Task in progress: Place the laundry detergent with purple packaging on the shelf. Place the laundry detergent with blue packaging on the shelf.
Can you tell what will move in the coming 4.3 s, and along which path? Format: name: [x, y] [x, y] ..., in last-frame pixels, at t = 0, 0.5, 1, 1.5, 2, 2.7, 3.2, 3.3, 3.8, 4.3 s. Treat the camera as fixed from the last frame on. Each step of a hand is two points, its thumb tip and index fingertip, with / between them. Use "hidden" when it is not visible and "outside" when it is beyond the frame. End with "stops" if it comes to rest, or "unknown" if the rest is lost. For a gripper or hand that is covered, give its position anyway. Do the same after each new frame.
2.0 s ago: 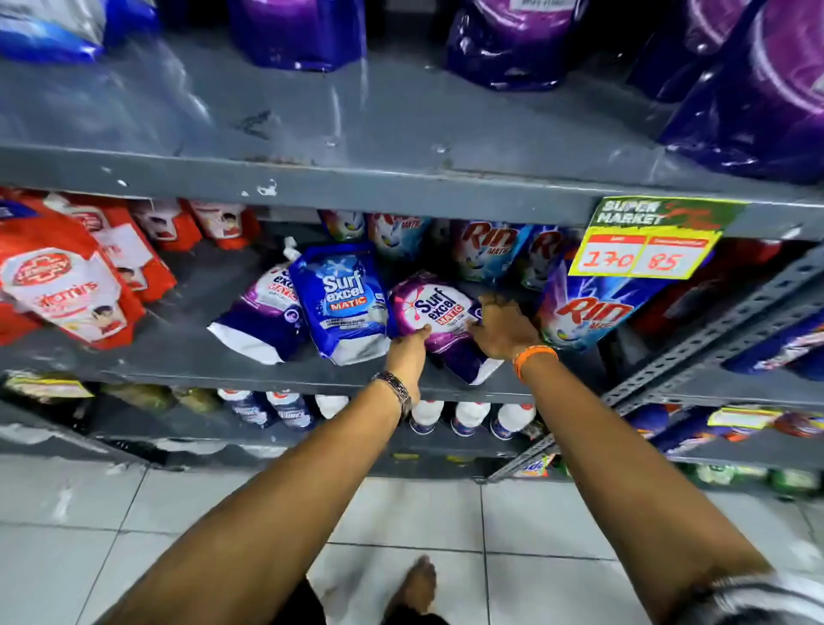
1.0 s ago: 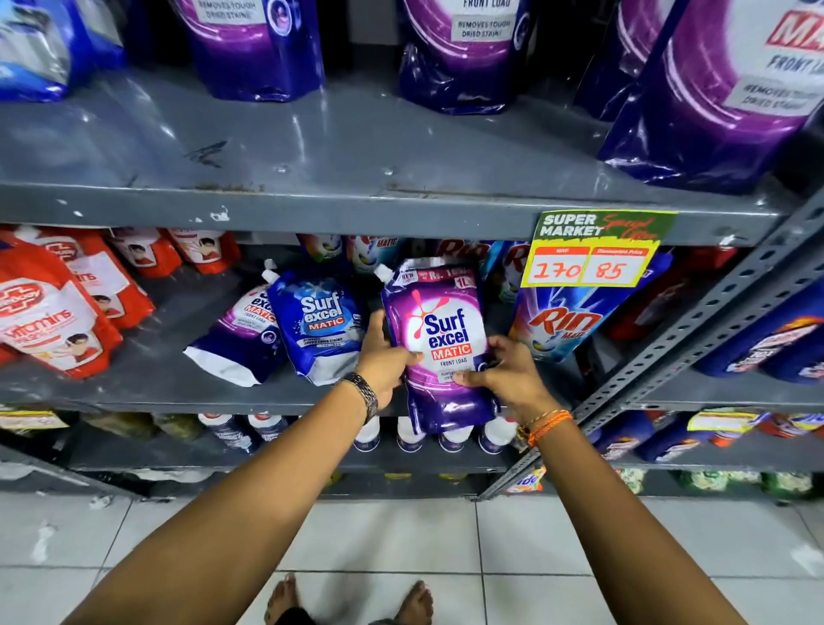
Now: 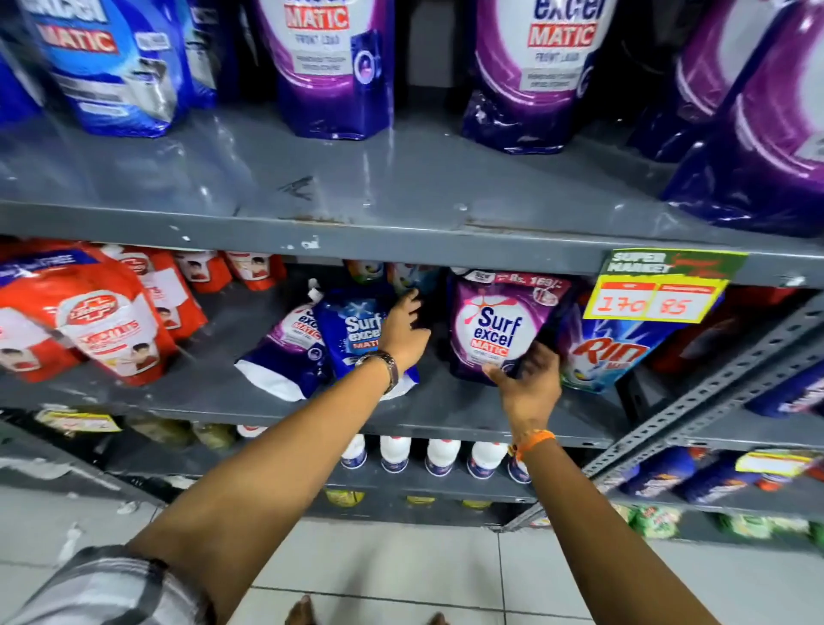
blue Surf Excel detergent pouch: [360, 335] [362, 344] [366, 356] [372, 324] [382, 316] [379, 309] stops
purple Surf Excel detergent pouch: [288, 349] [288, 349] [288, 349] [288, 349] [288, 349] [281, 348] [239, 315] [239, 307] [242, 300] [236, 291]
left hand: [423, 336]/[412, 295] [332, 323]/[333, 315] [346, 341]/[334, 335] [346, 308]/[333, 285] [352, 308]/[336, 279] [272, 356]/[277, 333] [235, 328]/[223, 290] [232, 317]/[215, 277] [229, 319]/[198, 279] [230, 334]/[200, 300]
right hand: [484, 368]/[526, 352] [383, 346]/[395, 351] [384, 383]/[400, 362] [381, 355]/[415, 317] [391, 348]/[430, 315] [306, 361]/[322, 359] [271, 337]/[298, 306] [268, 324]/[297, 293] [272, 319]/[300, 287] [304, 348]/[321, 323]

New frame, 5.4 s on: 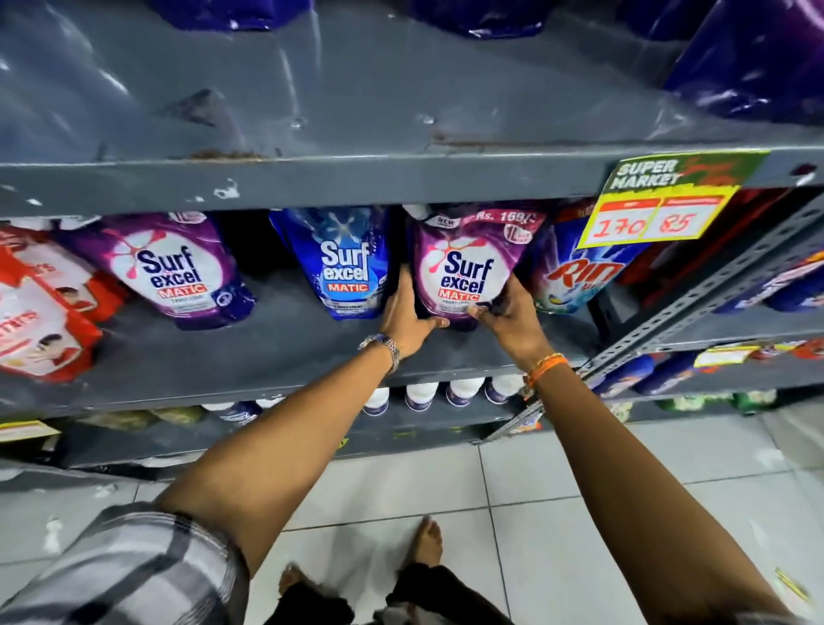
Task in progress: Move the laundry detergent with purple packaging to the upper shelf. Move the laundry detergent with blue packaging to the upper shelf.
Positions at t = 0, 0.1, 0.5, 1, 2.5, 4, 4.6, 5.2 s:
purple Surf Excel detergent pouch: [466, 267] [457, 279] [303, 332] [147, 323] stops
blue Surf Excel detergent pouch: [342, 262] [342, 262] [342, 262] [342, 262] [342, 286] outside outside outside
left hand: [446, 321]/[398, 265] [437, 334]/[394, 272] [298, 390]/[254, 314] [168, 376]/[108, 315] [344, 339]/[305, 285] outside outside [166, 393]/[116, 330]
right hand: [471, 312]/[485, 274] [460, 322]/[473, 286] [323, 374]/[329, 330] [190, 357]/[198, 312] [367, 299]/[370, 272] outside outside [188, 318]/[212, 290]

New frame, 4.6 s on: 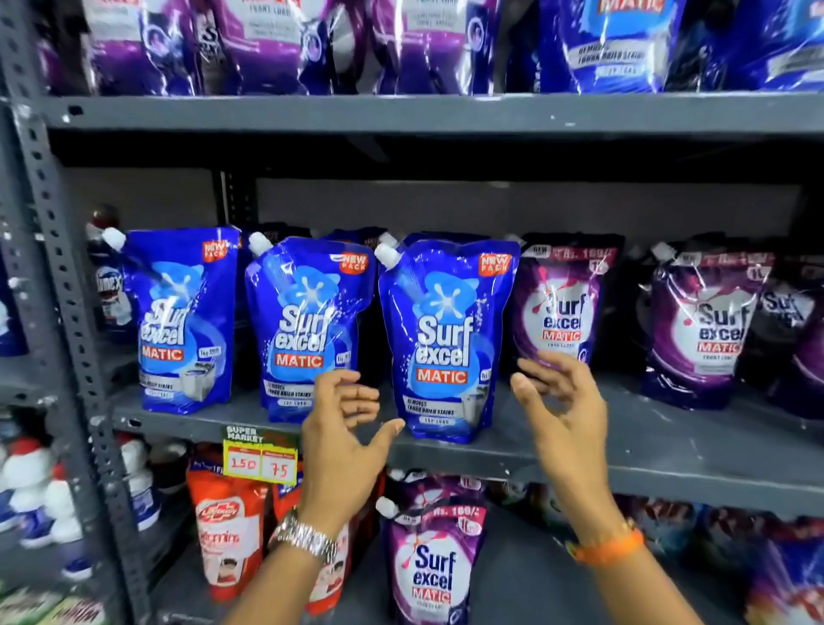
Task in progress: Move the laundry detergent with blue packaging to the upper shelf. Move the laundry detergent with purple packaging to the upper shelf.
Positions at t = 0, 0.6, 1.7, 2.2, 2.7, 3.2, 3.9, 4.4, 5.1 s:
purple Surf Excel detergent pouch: [434, 567] [434, 567] [577, 561] [629, 354] [599, 344] [599, 368] stops
purple Surf Excel detergent pouch: [438, 488] [438, 488] [438, 488] [438, 488] [438, 488] [438, 488] [438, 488] [446, 539] outside
left hand: [403, 427]/[361, 383] outside/[389, 568] outside/[526, 584] [631, 448]/[582, 391] [604, 424]/[567, 372] [581, 468]/[531, 407] [434, 588]/[392, 536] [441, 595]/[397, 532] outside
right hand: [518, 377]/[538, 356] [472, 566]/[480, 546] [647, 540]/[643, 525] [692, 318]/[715, 341] [653, 319]/[666, 334] [716, 385]/[729, 368] [473, 526]/[476, 519] [473, 543]/[475, 532] outside

